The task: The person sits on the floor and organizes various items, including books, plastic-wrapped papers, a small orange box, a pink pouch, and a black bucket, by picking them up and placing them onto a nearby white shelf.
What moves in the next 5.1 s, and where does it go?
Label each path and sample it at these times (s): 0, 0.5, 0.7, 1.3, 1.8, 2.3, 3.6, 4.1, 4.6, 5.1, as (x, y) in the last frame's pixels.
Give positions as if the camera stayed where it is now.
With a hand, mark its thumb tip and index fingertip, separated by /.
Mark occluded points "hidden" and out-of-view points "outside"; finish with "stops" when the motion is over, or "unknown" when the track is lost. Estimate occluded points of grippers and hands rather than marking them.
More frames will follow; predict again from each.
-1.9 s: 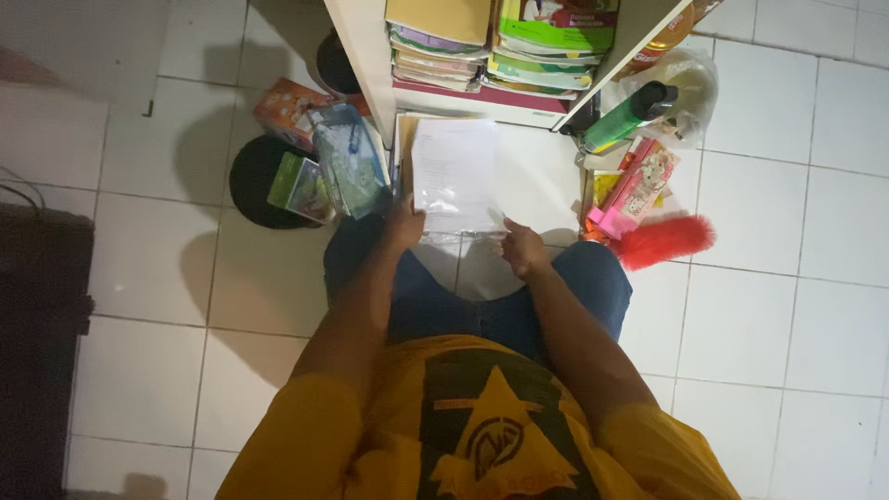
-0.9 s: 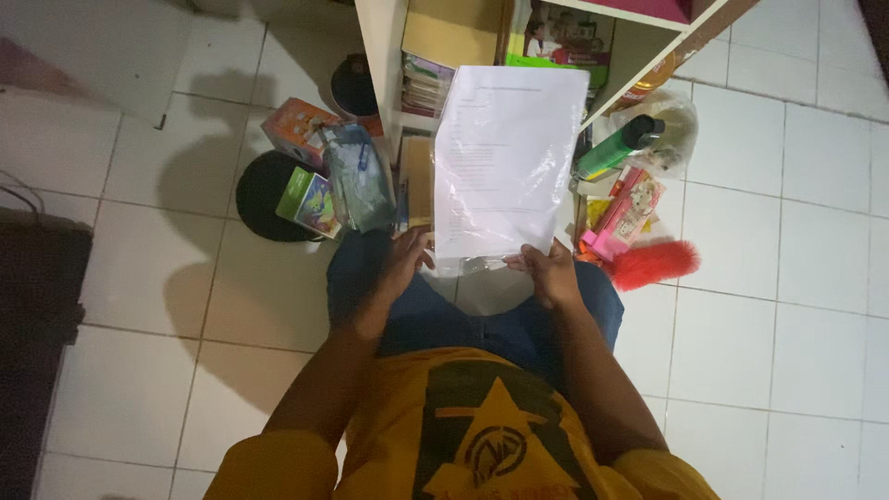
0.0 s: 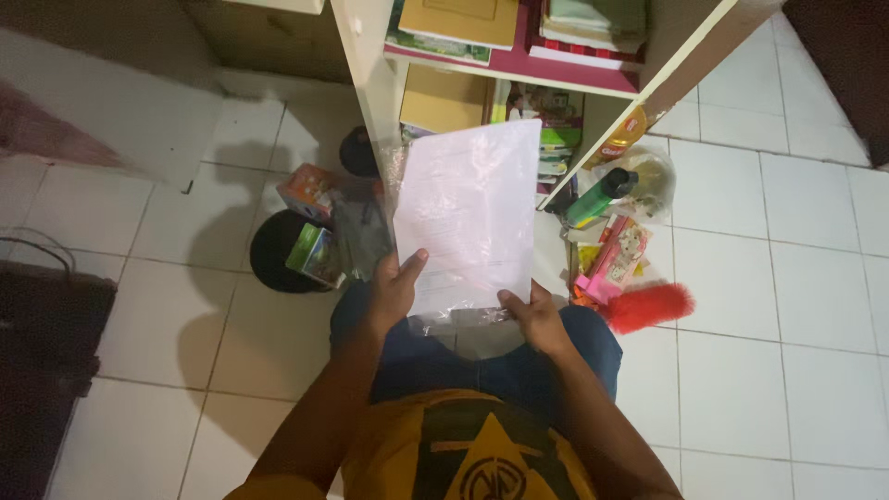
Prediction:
white papers in clear plastic sleeve: (468, 218) (479, 207) (484, 202) outside outside outside hidden hidden (458, 10) (458, 10)
tan notebook: (422, 228) (422, 228) (422, 228) (422, 228) (422, 228) (422, 228) (440, 234) (446, 242) (454, 248) (504, 194)
left hand: (421, 251)/(429, 247) (405, 220)/(420, 205) (406, 214)/(425, 202) (375, 217)/(400, 191) (371, 247)/(390, 224) (382, 260)/(396, 246) (426, 265)/(414, 258) (423, 275)/(422, 276) (428, 283)/(430, 273) (440, 261)/(444, 239)
right hand: (501, 291)/(498, 284) (512, 281)/(504, 275) (519, 274)/(510, 266) (732, 64)/(658, 59) outside (692, 48)/(701, 42) (483, 260)/(478, 246) (475, 294)/(477, 281) (480, 284)/(477, 290) (525, 275)/(520, 249)

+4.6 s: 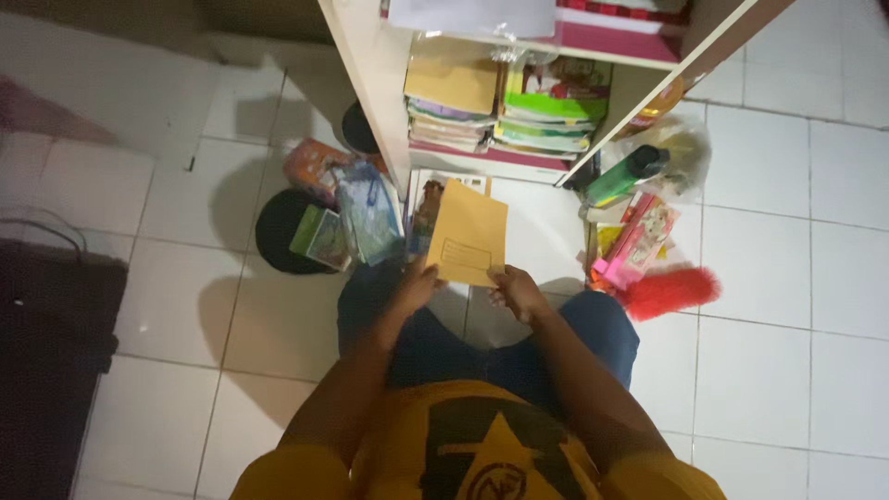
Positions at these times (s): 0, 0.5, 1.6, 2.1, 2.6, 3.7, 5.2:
tan notebook: (467, 233) (521, 183) outside hidden hidden hidden hidden
Sejarah Kebudayaan Islam textbook: (428, 206) (428, 206) (428, 206) (428, 206) (428, 206) (460, 227) (542, 301)
left hand: (438, 267)/(441, 256) (449, 255)/(454, 230) outside outside unknown
right hand: (493, 271)/(490, 276) (541, 273)/(537, 243) outside outside (497, 218)/(505, 187) (490, 278)/(491, 273) (551, 311)/(566, 264)

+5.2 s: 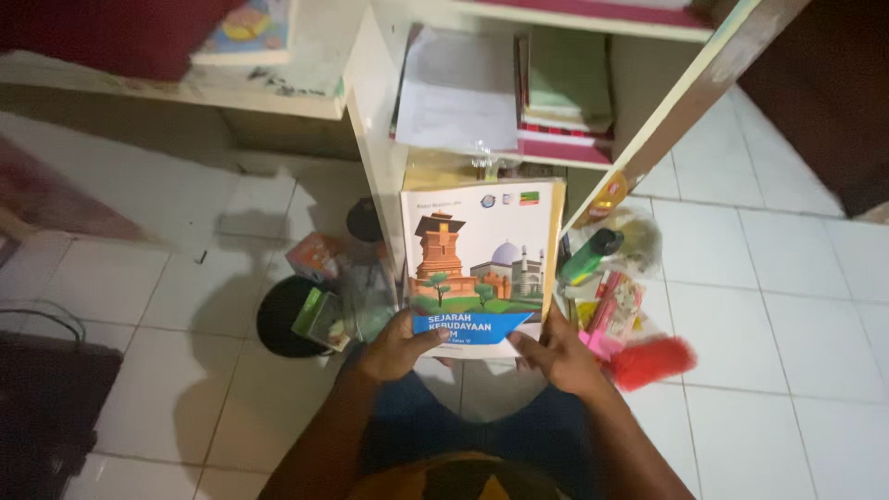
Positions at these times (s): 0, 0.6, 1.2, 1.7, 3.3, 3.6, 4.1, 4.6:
Sejarah Kebudayaan Islam textbook: (479, 268) (507, 24) outside hidden hidden hidden hidden hidden
Seni Budaya textbook: hidden (433, 307) (433, 307) (433, 307) (433, 307) (430, 313) (432, 317) (443, 327)
left hand: (445, 333)/(454, 325) (432, 116)/(397, 45) (391, 8)/outside (395, 24)/outside (418, 216)/(412, 197) (432, 334)/(429, 322) (429, 352)/(401, 332) (428, 352)/(420, 337)
right hand: (512, 334)/(520, 297) (549, 136)/(554, 96) (461, 83)/(459, 12) (451, 46)/outside (448, 284)/(454, 264) (457, 361)/(460, 346) (463, 361)/(472, 350) (472, 363)/(469, 367)

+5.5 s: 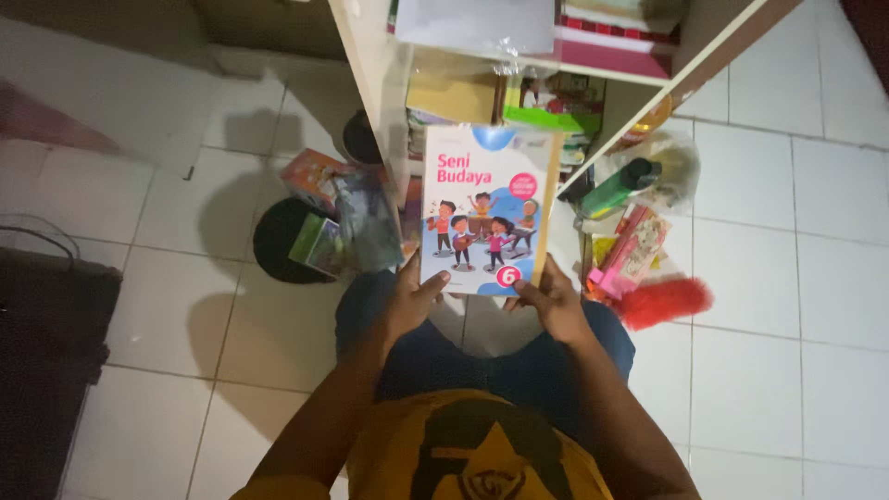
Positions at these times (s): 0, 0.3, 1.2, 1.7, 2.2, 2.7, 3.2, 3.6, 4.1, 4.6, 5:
Seni Budaya textbook: (486, 211) (515, 62) hidden hidden hidden hidden hidden hidden hidden hidden hidden
orange Penjas Orkes workbook: (414, 201) (414, 201) (414, 201) (414, 201) (414, 201) (414, 201) (446, 228) (447, 230) (458, 235) (486, 250) (505, 227)
left hand: (445, 274)/(442, 246) (440, 195)/(425, 154) outside outside (433, 46)/(426, 18) (446, 268)/(433, 250) (440, 274)/(417, 250) (440, 278)/(415, 256) (445, 279)/(420, 255) (464, 286)/(461, 271) (478, 267)/(480, 252)
right hand: (516, 281)/(516, 252) (555, 197)/(558, 164) outside outside (493, 53)/outside (478, 283)/(490, 261) (470, 298)/(483, 280) (477, 293)/(481, 282) (489, 288)/(487, 283) (512, 271)/(506, 277) (534, 262)/(535, 243)

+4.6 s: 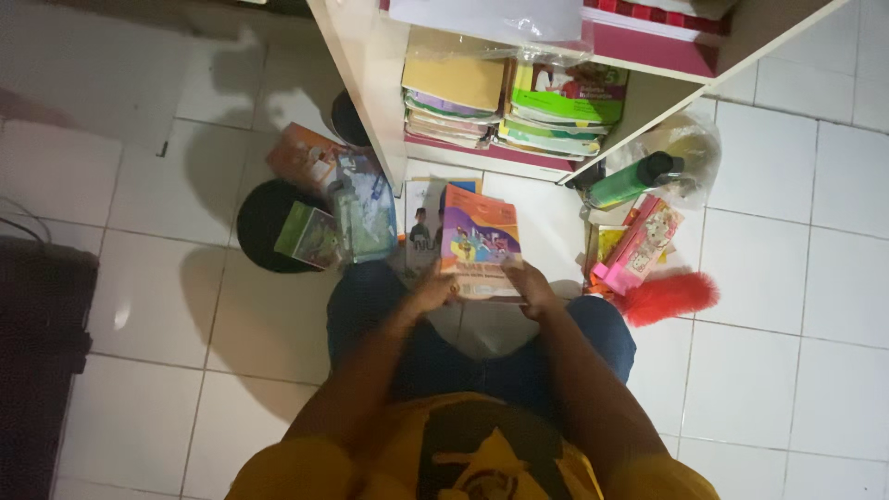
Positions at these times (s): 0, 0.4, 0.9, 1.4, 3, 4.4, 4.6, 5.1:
orange Penjas Orkes workbook: (481, 243) (551, 359) hidden outside hidden hidden hidden hidden
white, blue and green NU textbook: (426, 215) (426, 215) (426, 215) (426, 215) (426, 215) (455, 223) (462, 232) (482, 245)
left hand: (455, 275)/(453, 258) (471, 268)/(474, 249) (465, 249)/(465, 218) unknown
right hand: (508, 263)/(501, 267) (535, 269)/(537, 246) (575, 298)/(574, 252) outside (529, 99)/outside (495, 269)/(498, 261) (498, 270)/(499, 268) (511, 277)/(513, 269)

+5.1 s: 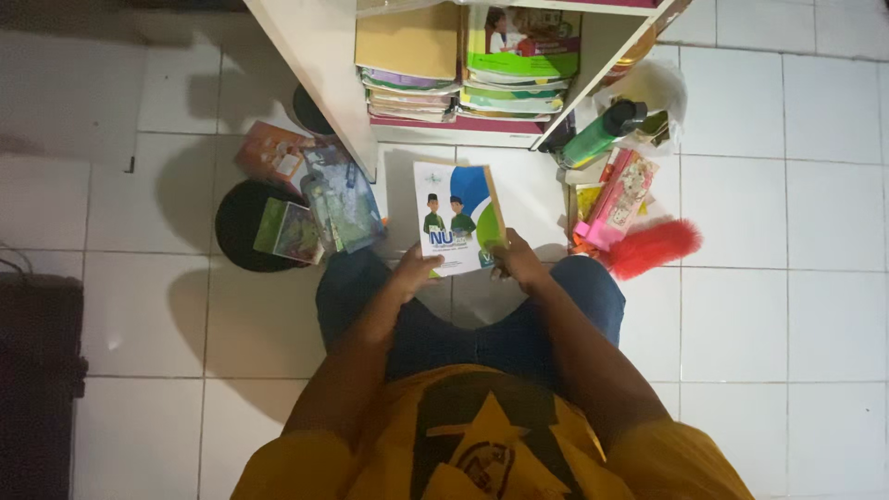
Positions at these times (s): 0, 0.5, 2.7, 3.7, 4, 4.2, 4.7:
white, blue and green NU textbook: (458, 218) (467, 188) hidden hidden hidden hidden hidden
clear blue zipper pouch: (342, 199) (342, 199) (342, 199) (361, 233) (404, 270) (427, 261) (445, 229)
left hand: (442, 257)/(441, 245) (442, 252)/(444, 233) (343, 127)/(332, 100) (363, 248)/(368, 249) (411, 274)/(416, 277) (404, 264)/(409, 262) (397, 237)/(404, 227)
right hand: (491, 245)/(493, 238) (510, 253)/(512, 230) (556, 19)/outside (454, 274)/(451, 260) (452, 259)/(445, 245) (493, 269)/(485, 229) (525, 268)/(513, 246)

